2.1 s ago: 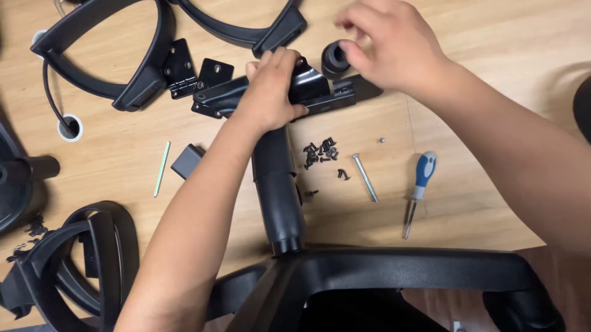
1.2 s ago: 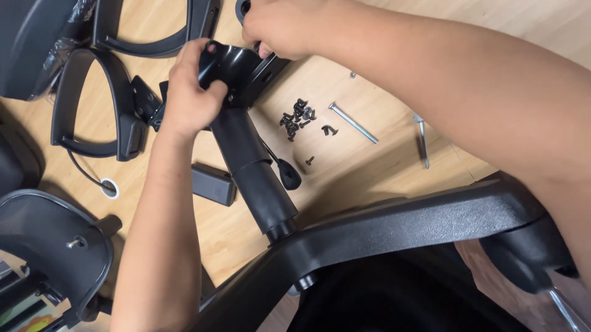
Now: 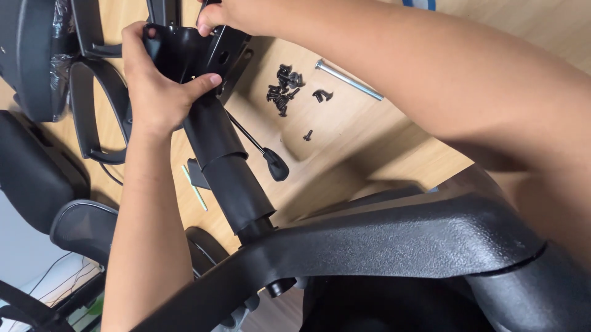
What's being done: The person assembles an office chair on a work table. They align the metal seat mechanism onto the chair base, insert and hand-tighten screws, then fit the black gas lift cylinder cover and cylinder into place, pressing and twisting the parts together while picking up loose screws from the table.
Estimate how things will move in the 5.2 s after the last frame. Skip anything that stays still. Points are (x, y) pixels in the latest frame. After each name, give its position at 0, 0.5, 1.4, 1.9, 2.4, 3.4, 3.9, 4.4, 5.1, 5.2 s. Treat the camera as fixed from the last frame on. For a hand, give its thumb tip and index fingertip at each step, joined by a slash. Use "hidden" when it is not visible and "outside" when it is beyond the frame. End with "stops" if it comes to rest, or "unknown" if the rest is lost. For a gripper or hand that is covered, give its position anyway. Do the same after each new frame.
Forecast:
black metal seat mechanism: (185, 57) (188, 57) (169, 51) (169, 45) (169, 47) (164, 72) (174, 61) (163, 64) (161, 68) (157, 67)
black L-shaped backrest bracket: (231, 39) (232, 40) hidden hidden hidden (259, 6) outside outside (296, 23) (294, 21)
black gas lift cylinder with cover: (226, 166) (227, 165) (219, 161) (220, 157) (221, 155) (229, 153) (231, 149) (226, 157) (220, 154) (216, 151)
black star-shaped chair base: (270, 258) (273, 258) (269, 255) (269, 250) (267, 247) (280, 241) (281, 228) (281, 232) stops
left hand: (214, 81)/(151, 35) (215, 78)/(156, 29) (208, 69)/(145, 17) (211, 69)/(136, 16) (216, 63)/(143, 2) (121, 73)/(110, 48) (233, 67)/outside (224, 68)/(146, 3) (204, 81)/(148, 1) (193, 54)/(157, 17)

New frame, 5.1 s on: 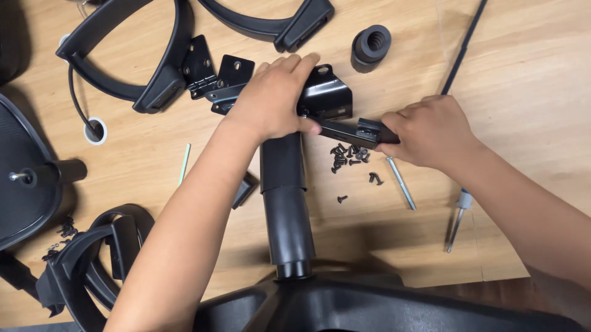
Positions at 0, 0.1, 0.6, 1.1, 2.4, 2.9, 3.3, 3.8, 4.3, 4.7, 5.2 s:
black metal seat mechanism: (282, 100) (280, 98) (281, 94) (286, 97) (297, 102) (309, 95) (294, 99) (281, 108) (275, 106) stops
black L-shaped backrest bracket: (397, 136) (397, 134) (399, 134) (404, 101) (385, 106) (389, 88) (397, 89) (397, 89) (397, 89) (397, 89) (395, 95)
black star-shaped chair base: (297, 300) (297, 300) (297, 301) (296, 303) (284, 312) (293, 306) (292, 292) (301, 294) stops
left hand: (309, 132)/(317, 53) (323, 113)/(310, 66) (323, 83)/(304, 76) (332, 105)/(308, 76) (332, 125)/(316, 82) (329, 117)/(316, 67) (335, 122)/(316, 68) (333, 128)/(308, 74) (329, 132)/(306, 82) (326, 132)/(305, 78) (321, 99)/(308, 74)
right hand: (378, 151)/(397, 128) (379, 151)/(399, 129) (379, 151)/(401, 131) (391, 125)/(407, 101) (360, 123)/(368, 116) (363, 149)/(346, 107) (356, 154)/(350, 110) (366, 151)/(369, 118) (366, 147)/(362, 129) (355, 149)/(350, 133) (375, 102)/(357, 123)

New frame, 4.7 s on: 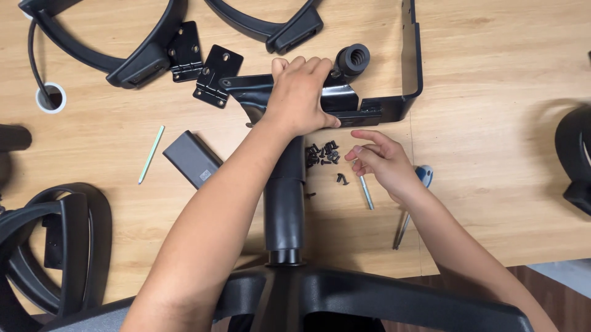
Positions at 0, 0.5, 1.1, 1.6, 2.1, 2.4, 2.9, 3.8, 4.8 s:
black metal seat mechanism: (291, 97) (294, 97) (288, 96) (282, 90) (282, 89) (288, 88) (303, 85) stops
black L-shaped backrest bracket: (392, 108) (393, 108) (390, 113) (386, 119) (386, 116) (390, 112) (401, 91) (403, 97) (403, 97)
long silver bolt: (365, 188) (365, 188) (365, 188) (365, 188) (365, 188) (365, 188) (365, 188) (363, 179) (358, 133)
black gas lift cylinder with cover: (284, 192) (287, 189) (287, 186) (285, 182) (285, 181) (289, 180) (300, 180) stops
left hand: (338, 129)/(329, 75) (341, 97)/(330, 72) (325, 75)/(326, 79) (317, 71)/(317, 76) (316, 75)/(317, 72) (325, 84)/(322, 70) (345, 118)/(339, 54) (343, 116)/(335, 66) (342, 118)/(333, 69)
right hand: (357, 149)/(351, 135) (382, 109)/(358, 127) (369, 114)/(361, 132) (362, 119)/(353, 135) (363, 118)/(352, 135) (369, 114)/(359, 133) (384, 95)/(373, 115) (357, 164)/(357, 158) (387, 131)/(382, 122)

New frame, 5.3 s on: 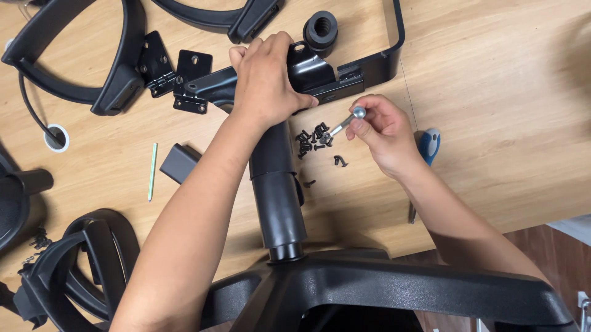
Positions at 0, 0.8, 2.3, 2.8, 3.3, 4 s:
black metal seat mechanism: (264, 81) (264, 84) (257, 94) (252, 92) (258, 91) (259, 91)
black L-shaped backrest bracket: (379, 66) (379, 66) (381, 87) (374, 90) (380, 82) (394, 68)
long silver bolt: (344, 124) (360, 158) (368, 166) stops
black gas lift cylinder with cover: (276, 183) (277, 184) (274, 196) (262, 196) stops
left hand: (315, 106)/(289, 56) (315, 107)/(291, 56) (295, 114)/(279, 64) unknown
right hand: (352, 123)/(355, 111) (348, 135)/(358, 138) (353, 118)/(349, 102) (363, 96)/(361, 88) (364, 96)/(361, 82) (376, 84)/(377, 71)

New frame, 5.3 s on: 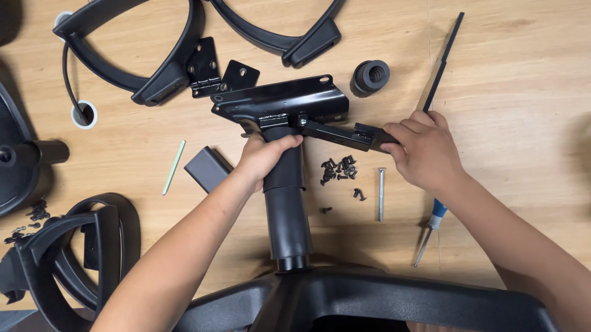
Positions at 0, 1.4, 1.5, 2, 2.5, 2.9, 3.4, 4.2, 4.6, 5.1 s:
black metal seat mechanism: (282, 103) (283, 104) (281, 104) (282, 104) (282, 104) (282, 104) (279, 107) (291, 109) stops
black L-shaped backrest bracket: (392, 140) (389, 141) (389, 142) (389, 142) (389, 141) (390, 142) (383, 144) (397, 124) (395, 109) (387, 112)
long silver bolt: (381, 195) (381, 195) (381, 195) (381, 195) (381, 195) (381, 195) (381, 195) (381, 195) (381, 195) (367, 197)
black gas lift cylinder with cover: (286, 194) (286, 193) (286, 192) (286, 193) (286, 191) (288, 202) (286, 209) (292, 205) (291, 203) (288, 207)
left hand: (299, 138)/(291, 139) (298, 139)/(290, 138) (298, 138)/(289, 137) (299, 139)/(291, 138) (276, 116)/(291, 134) (288, 147)/(294, 160) (307, 148)/(291, 104) (329, 141)/(317, 90) (332, 138)/(317, 91) (330, 141)/(316, 95)
right hand: (384, 147)/(387, 132) (382, 150)/(390, 136) (382, 151)/(391, 139) (383, 153)/(394, 138) (383, 154)/(396, 141) (383, 155)/(396, 142) (380, 157)/(393, 130) (399, 136)/(412, 124) (399, 113)/(422, 90) (361, 183)/(371, 174)

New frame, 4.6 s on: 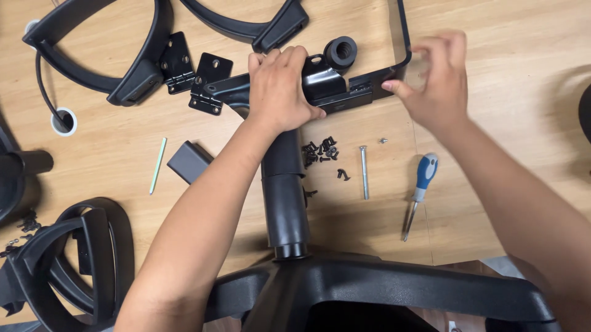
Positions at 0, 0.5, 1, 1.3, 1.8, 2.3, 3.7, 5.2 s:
black metal seat mechanism: (279, 88) (277, 91) (268, 87) (268, 89) (271, 86) (270, 88) (273, 82) (267, 89)
long silver bolt: (365, 172) (359, 174) (346, 12) (334, 44) (319, 40) (323, 43) (331, 95) (338, 126)
left hand: (322, 116)/(303, 67) (320, 119)/(303, 71) (315, 114)/(302, 69) (315, 115)/(300, 69) (318, 114)/(305, 67) (316, 114)/(304, 68) (313, 112)/(299, 66) (310, 115)/(296, 66)
right hand: (388, 86)/(411, 60) (353, 161)/(362, 151) outside (338, 30)/(341, 28) (311, 42)/(312, 35) (315, 55)/(322, 38) (323, 76)/(308, 68) (335, 88)/(324, 94)

